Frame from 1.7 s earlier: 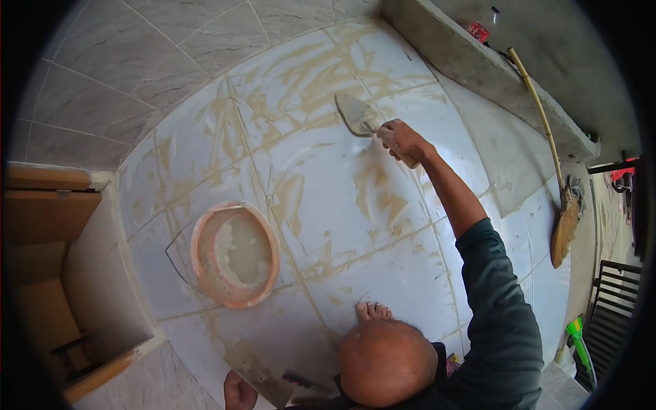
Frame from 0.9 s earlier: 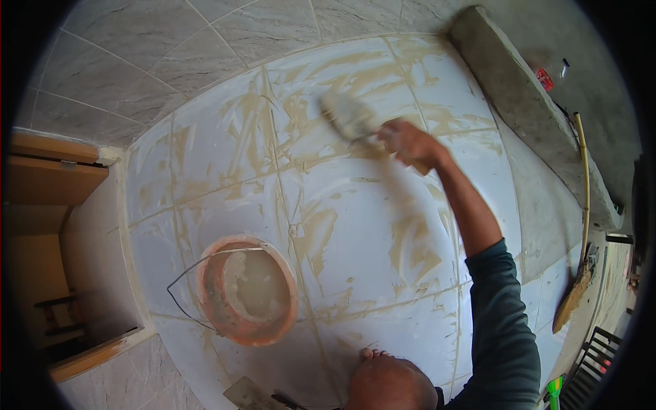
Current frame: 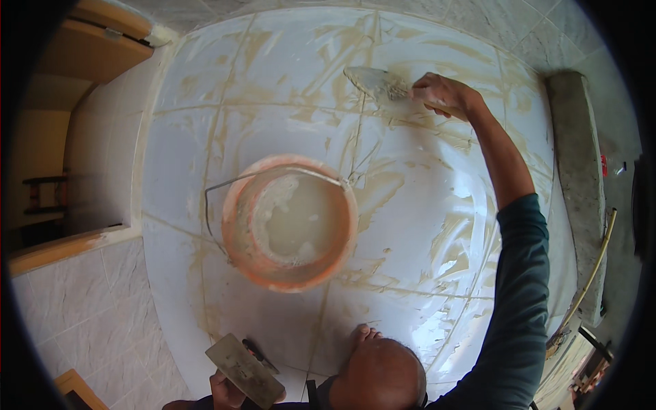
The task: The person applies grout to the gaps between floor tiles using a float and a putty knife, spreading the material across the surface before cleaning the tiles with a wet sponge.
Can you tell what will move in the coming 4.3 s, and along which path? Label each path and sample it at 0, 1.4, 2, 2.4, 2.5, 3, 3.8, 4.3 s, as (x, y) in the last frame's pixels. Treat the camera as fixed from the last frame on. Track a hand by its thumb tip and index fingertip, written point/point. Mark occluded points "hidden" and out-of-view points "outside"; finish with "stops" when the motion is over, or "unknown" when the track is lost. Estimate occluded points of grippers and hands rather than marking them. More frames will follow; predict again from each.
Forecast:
pointed trowel with wooden handle: (395, 90) (254, 266) (233, 298) (192, 321) (193, 284) (121, 268) (146, 356) (148, 398)
rectangular grout float: (245, 371) (113, 371) (146, 396) (144, 406) (147, 402) (150, 408) (126, 367) (155, 394)
pale orange water bucket: (289, 223) (152, 338) (182, 363) stops
left hand: (224, 366)/(235, 348) (101, 369)/(106, 359) (139, 396)/(140, 389) (140, 404)/(141, 397) (141, 402)/(141, 395) (144, 408)/(145, 403) (121, 371)/(120, 366) (149, 388)/(150, 389)
right hand: (417, 97)/(424, 103) (306, 249)/(320, 248) (295, 279)/(312, 280) (250, 314)/(262, 312) (254, 260)/(272, 255) (146, 240)/(158, 235) (164, 351)/(168, 350) (168, 402)/(174, 400)

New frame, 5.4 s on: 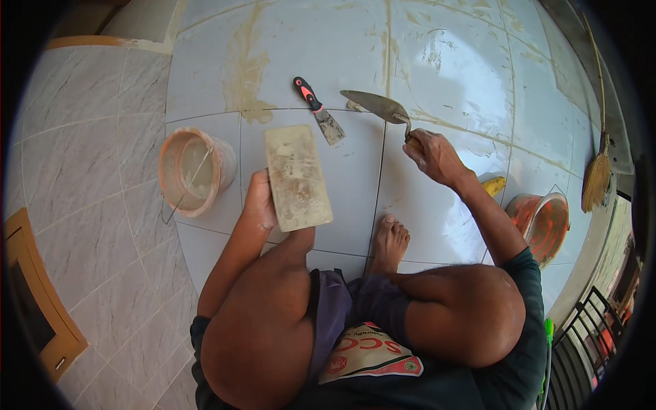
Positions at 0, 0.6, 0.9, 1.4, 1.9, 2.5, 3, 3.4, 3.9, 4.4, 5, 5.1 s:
pointed trowel with wooden handle: (392, 114) (391, 160) (342, 180) (291, 162) (334, 177) (344, 175) stops
rectangular grout float: (297, 177) (263, 233) (274, 192) (221, 176) (198, 172) (200, 183) (207, 166) (211, 144) (216, 179) (207, 187) (220, 181) (220, 180)
putty knife with black and red handle: (318, 110) (318, 110) (318, 110) (318, 110) (318, 110) (326, 110) (352, 90) (335, 147) (316, 104) (316, 138) (349, 149) (348, 146)
left hand: (280, 165)/(303, 157) (243, 223)/(257, 214) (260, 182)/(278, 180) (211, 169)/(221, 160) (191, 170)/(193, 160) (191, 178)/(197, 168) (199, 160)/(206, 150) (204, 144)/(209, 131) (209, 173)/(217, 164) (201, 183)/(206, 171) (213, 177)/(220, 167) (213, 177)/(220, 166)
right hand: (410, 145)/(416, 141) (396, 186)/(400, 181) (344, 192)/(344, 209) (265, 208)/(274, 202) (306, 214)/(314, 209) (223, 133)/(216, 133) (210, 112)/(215, 110) (217, 153)/(219, 144) (221, 130)/(223, 122) (225, 142)/(230, 140) (257, 141)/(263, 140) (253, 139)/(258, 140)

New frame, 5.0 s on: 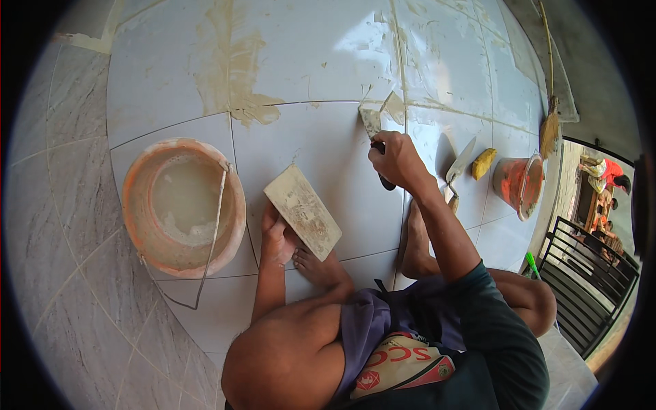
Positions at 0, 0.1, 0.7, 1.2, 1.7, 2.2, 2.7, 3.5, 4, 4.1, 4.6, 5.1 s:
rectangular grout float: (302, 212) (303, 211) (294, 214) (297, 214) (298, 211) (293, 214) (295, 205) (281, 224) (269, 237) (263, 239) (261, 242) (272, 230)
putty knife with black and red handle: (376, 138) (376, 135) (371, 136) (368, 142) (343, 133) (393, 139) (364, 141) (280, 138) (223, 114) (241, 104) (284, 144) (286, 119)
left hand: (288, 209)/(288, 188) (287, 209)/(288, 188) (276, 212)/(275, 190) (281, 210)/(277, 187) (281, 209)/(280, 187) (280, 213)/(277, 191) (280, 203)/(278, 181) (261, 220)/(259, 198) (252, 234)/(249, 212) (247, 235)/(244, 213) (243, 240)/(241, 217) (256, 227)/(255, 205)
right hand: (380, 140)/(382, 139) (375, 138)/(376, 138) (377, 146)/(375, 140) (364, 148)/(365, 142) (336, 151)/(341, 148) (394, 155)/(393, 144) (363, 146)/(366, 146) (267, 154)/(274, 146) (240, 109)/(225, 112) (260, 95)/(243, 100) (277, 167)/(277, 157) (270, 142)/(277, 136)

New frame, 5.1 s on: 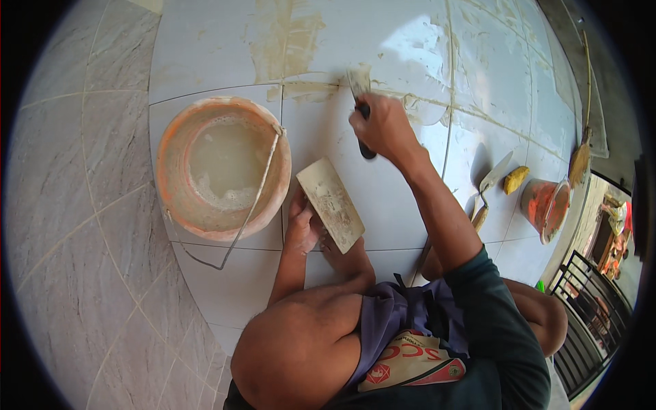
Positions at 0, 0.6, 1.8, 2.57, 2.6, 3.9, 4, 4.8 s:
rectangular grout float: (330, 205) (350, 212) (381, 192) (371, 189) (372, 189) (397, 227) (393, 235) (371, 224)
putty knife with black and red handle: (362, 106) (410, 127) (483, 80) (491, 137) (485, 132) (475, 159) stops
yellow sponge: (516, 179) (516, 179) (516, 179) (516, 179) (516, 179) (446, 91) (238, 141) (248, 181)
left hand: (317, 199)/(317, 179) (338, 205)/(334, 184) (370, 186)/(363, 166) (362, 183)/(360, 164) (363, 183)/(362, 164) (387, 214)/(381, 189) (382, 224)/(377, 200) (357, 221)/(362, 203)
right hand: (351, 120)/(356, 117) (428, 129)/(431, 131) (510, 87)/(504, 81) (509, 140)/(498, 132) (508, 138)/(497, 129) (494, 140)/(498, 91) (330, 174)/(276, 130) (281, 191)/(280, 181)

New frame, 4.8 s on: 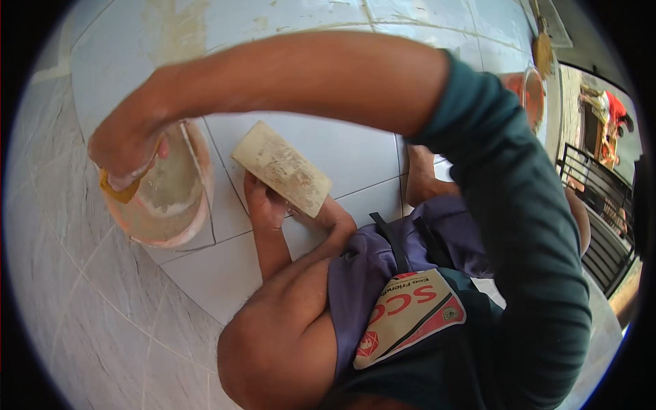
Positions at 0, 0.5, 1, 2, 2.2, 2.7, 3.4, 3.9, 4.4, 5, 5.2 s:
rectangular grout float: (281, 168) (339, 124) (329, 98) (327, 124) (322, 100) (378, 96) (404, 104) (402, 107) (322, 173) (274, 214) (249, 228)
putty knife with black and red handle: (410, 59) (410, 59) (410, 59) (410, 59) (410, 59) (410, 59) (410, 59) (406, 28) (418, 26) (218, 42) (212, 27)
yellow sponge: (120, 187) (387, 84) (394, 139) (256, 63) (357, 58) (381, 97) (394, 138) (465, 67) stops
left hand: (259, 172)/(262, 150) (319, 115)/(318, 98) (317, 91)/(316, 76) (307, 110)/(305, 95) (310, 94)/(307, 81) (369, 86)/(363, 71) (396, 94)/(386, 76) (388, 98)/(363, 78) (307, 173)/(279, 154) (251, 218)/(237, 199) (229, 229)/(223, 208)
right hand: (123, 184)/(134, 173) (410, 70)/(419, 69) (414, 114)/(417, 116) (324, 20)/(313, 4) (401, 56)/(388, 29) (443, 99)/(436, 75) (468, 115)/(463, 100) (449, 39)/(449, 24) (436, 1)/(429, 12) (190, 29)/(193, 42) (174, 31)/(185, 38)

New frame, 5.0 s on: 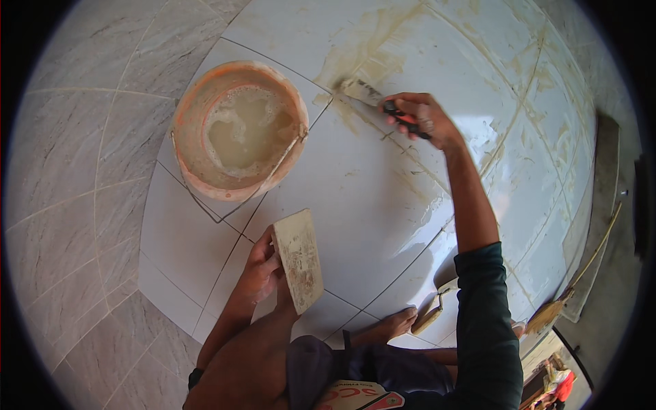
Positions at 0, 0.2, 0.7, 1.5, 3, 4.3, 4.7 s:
rectangular grout float: (298, 260) (274, 247) (236, 272) (253, 311) (414, 376) (411, 357) (383, 353)
putty knife with black and red handle: (383, 105) (392, 91) (375, 85) (376, 109) (460, 293) (477, 265) (455, 276)
left hand: (285, 247)/(287, 222) (264, 235)/(270, 212) (222, 266)/(227, 244) (242, 308)/(241, 288) (415, 373)/(415, 359) (408, 354)/(414, 342) (377, 352)/(381, 338)
right hand: (400, 100)/(389, 106) (391, 84)/(387, 94) (373, 85)/(342, 92) (382, 120)/(354, 124) (463, 344)/(462, 338) (487, 317)/(484, 308) (461, 330)/(456, 323)

